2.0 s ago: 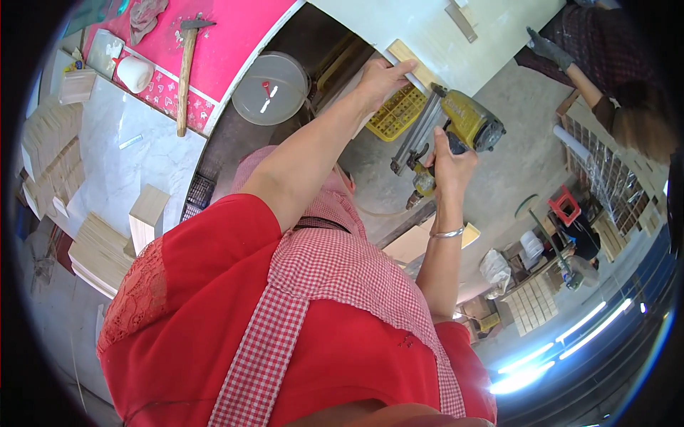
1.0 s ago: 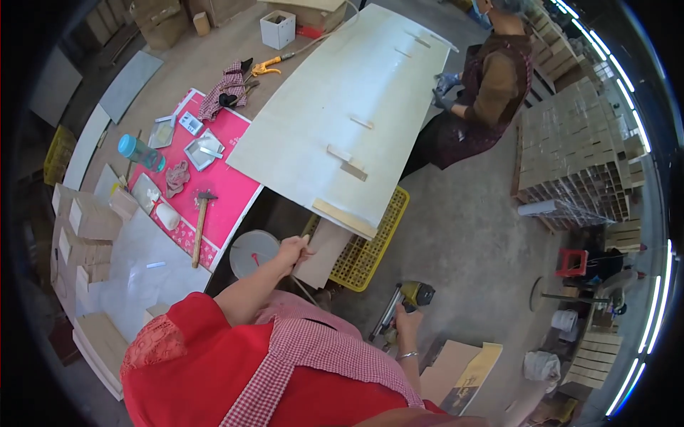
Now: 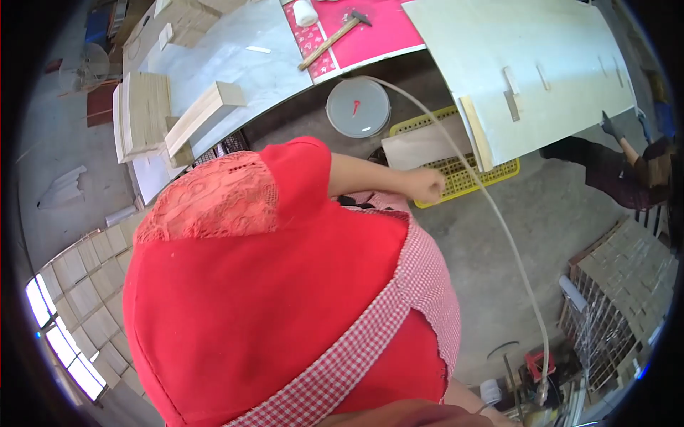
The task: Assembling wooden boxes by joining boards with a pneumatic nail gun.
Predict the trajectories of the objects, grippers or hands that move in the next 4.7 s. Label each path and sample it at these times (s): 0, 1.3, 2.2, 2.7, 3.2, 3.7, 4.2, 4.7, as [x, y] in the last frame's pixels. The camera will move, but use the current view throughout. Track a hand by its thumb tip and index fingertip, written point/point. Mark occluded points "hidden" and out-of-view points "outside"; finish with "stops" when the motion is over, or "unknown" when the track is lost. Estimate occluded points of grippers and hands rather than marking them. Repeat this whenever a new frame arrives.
yellow pneumatic nail gun: hidden [597, 379] [600, 367] [606, 358] [624, 352] [630, 346] [631, 340] [662, 245]
translucent air hose: [489, 197] [508, 274] [572, 326] [543, 339] [552, 306] [583, 308] [615, 287] [592, 179]
left hand: [436, 202]/[435, 193] [536, 360]/[517, 366] [578, 292]/[572, 306] [564, 265]/[563, 274] [580, 329]/[570, 334] [617, 350]/[597, 357] [627, 282]/[618, 303] [581, 173]/[588, 184]
right hand: outside [594, 376]/[589, 376] [597, 360]/[600, 358] [603, 351]/[597, 352] [620, 348]/[618, 347] [623, 345]/[626, 342] [626, 338]/[625, 338] [656, 247]/[656, 246]

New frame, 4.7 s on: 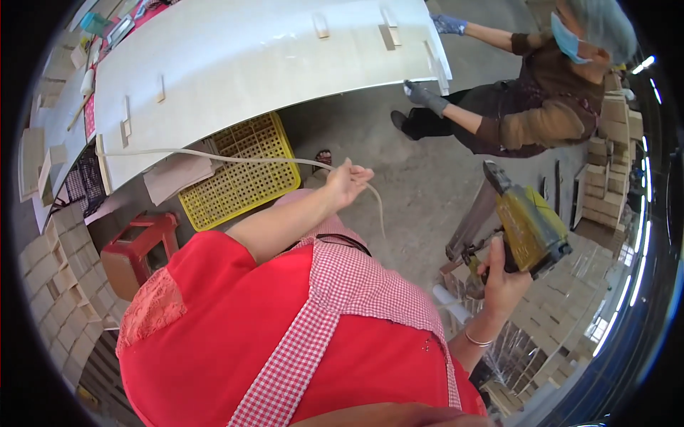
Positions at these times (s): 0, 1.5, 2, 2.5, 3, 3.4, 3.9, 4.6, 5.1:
yellow pneumatic nail gun: [518, 233] [495, 82] [493, 97] [492, 102] [491, 99] [479, 98] [455, 105] stops
translucent air hose: [273, 160] [351, 138] stops
left hand: [349, 159]/[363, 170] [418, 107]/[409, 110] [418, 60]/[423, 58] [413, 61]/[414, 61] [413, 62]/[415, 62] [413, 65]/[413, 62] [413, 62]/[410, 61] [417, 60]/[414, 58] [419, 61]/[415, 59]
right hand: [497, 240]/[503, 237] [490, 86]/[492, 85] [488, 103]/[489, 103] [486, 106]/[488, 107] [486, 105]/[487, 106] [472, 104]/[474, 108] [447, 107]/[449, 110] stops

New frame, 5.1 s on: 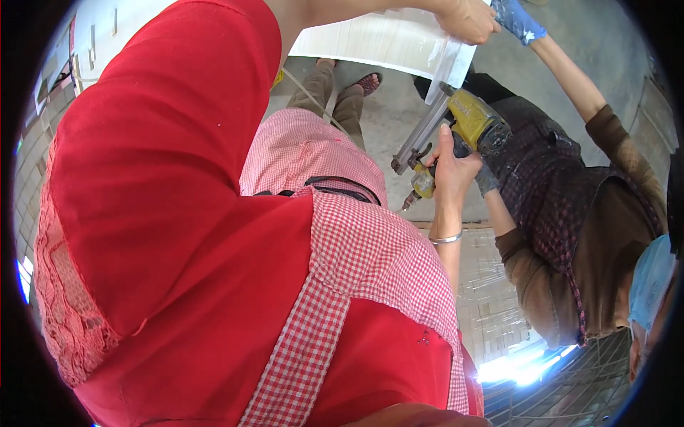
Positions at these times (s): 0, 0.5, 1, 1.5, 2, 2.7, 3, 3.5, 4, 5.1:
yellow pneumatic nail gun: [460, 129] [460, 128] [459, 126] [459, 125] [472, 114] [472, 99] [472, 99] [491, 88] [487, 66] [486, 74]
left hand: [466, 34]/[463, 29] [463, 32]/[461, 29] [462, 33]/[464, 32] [464, 33]/[463, 30] [460, 34]/[462, 32] [455, 31]/[460, 32] [457, 32]/[462, 31] [426, 54]/[432, 48] [396, 90]/[395, 86] [400, 89]/[404, 75]
right hand: [443, 127]/[451, 127] [443, 126]/[452, 125] [443, 124]/[456, 122] [442, 124]/[453, 123] [455, 113]/[459, 116] [454, 97]/[462, 99] [455, 96]/[459, 100] [478, 85]/[485, 88] [477, 63]/[482, 69] [473, 68]/[480, 75]

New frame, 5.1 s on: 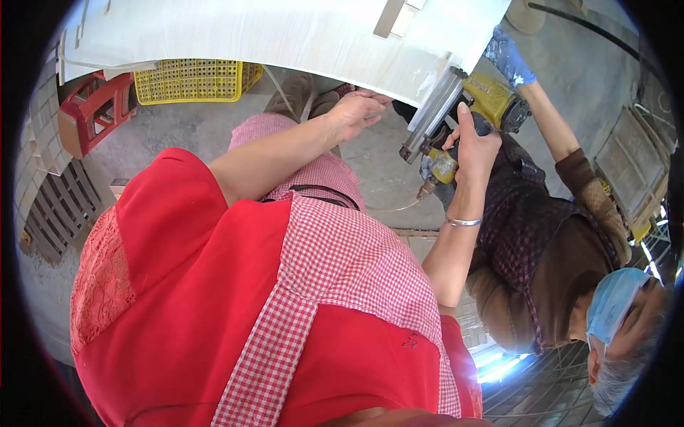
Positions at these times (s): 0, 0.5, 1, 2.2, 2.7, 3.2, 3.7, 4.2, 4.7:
yellow pneumatic nail gun: [472, 110] [456, 150] [436, 170] [368, 208] [321, 240] [135, 308] [104, 358] [93, 372] hidden
translucent air hose: [280, 92] [280, 92] [280, 92] [280, 92] [280, 92] [280, 92] [115, 169] [116, 155] [63, 153]
left hand: [383, 108]/[389, 95] [370, 108]/[372, 106] [348, 96]/[348, 104] [255, 139]/[263, 137] [212, 193]/[216, 190] [148, 230]/[149, 227] [115, 293]/[113, 279] [102, 326]/[96, 317] [66, 270]/[63, 261]
right hand: [462, 104]/[466, 109] [442, 152]/[446, 153] [417, 174]/[418, 183] [346, 221]/[354, 215] [303, 256]/[314, 245] [146, 316]/[140, 306] [118, 362]/[110, 359] [104, 369]/[94, 361] [65, 350]/[58, 342]

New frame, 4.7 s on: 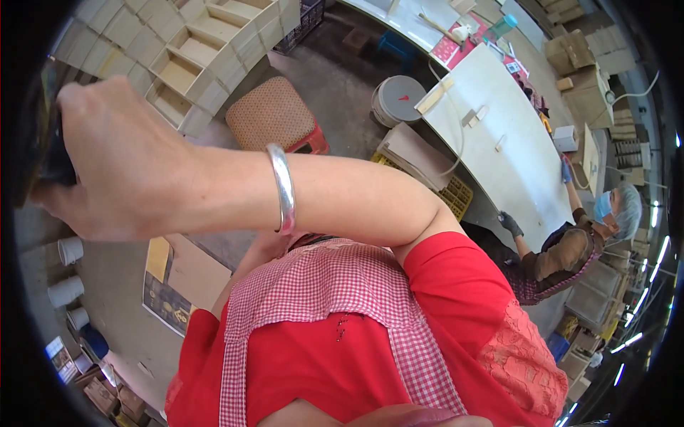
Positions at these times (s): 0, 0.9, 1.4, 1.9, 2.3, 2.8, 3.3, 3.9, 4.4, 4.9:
yellow pneumatic nail gun: [45, 139] outside [412, 35] [428, 43] [439, 53] [465, 80] [466, 68] [454, 39] [466, 41] [473, 48]
translucent air hose: [455, 162] [307, 87] [377, 91] stops
left hand: [244, 182]/[264, 172] [318, 19]/[305, 28] [378, 44]/[379, 46] [398, 43]/[398, 51] [415, 40]/[413, 46] [419, 46]/[417, 52] [435, 45]/[430, 58] [454, 53]/[461, 58] [455, 54]/[465, 60] [462, 57]/[473, 66]
right hand: [57, 202]/[79, 154] outside [401, 34]/[399, 41] [417, 38]/[417, 42] [428, 46]/[426, 46] [459, 73]/[463, 78] [456, 62]/[453, 64] [441, 36]/[450, 41] [455, 39]/[462, 44] [462, 46]/[463, 49]

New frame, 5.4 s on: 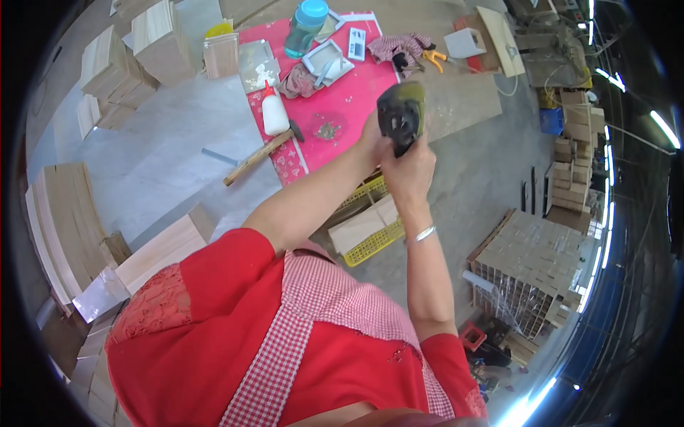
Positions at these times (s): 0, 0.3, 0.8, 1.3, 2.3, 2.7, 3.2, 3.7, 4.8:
yellow pneumatic nail gun: [401, 117] [443, 164] [401, 243] [387, 230] [403, 217] [429, 187] [447, 192] [449, 195] [421, 204]
wide strip of nails: hidden [355, 108] [360, 113] [364, 119] stops
narrow strip of nails: [219, 157] [219, 157] [219, 157] [227, 157] [245, 127] [408, 165] [437, 167] [437, 172] [414, 186]
left hand: [393, 95]/[413, 102] [353, 107]/[361, 125] [356, 124]/[352, 120] [217, 157]/[218, 147] [236, 132]/[233, 132] [388, 167]/[384, 163] [418, 166]/[413, 160] [416, 173]/[413, 165] [337, 161]/[335, 179]
right hand: [391, 141]/[411, 124] [423, 170]/[429, 173] [383, 250]/[389, 255] [369, 242]/[374, 249] [386, 222]/[391, 225] [414, 190]/[416, 197] [437, 190]/[432, 201] [437, 192]/[431, 202] [426, 201]/[416, 208]

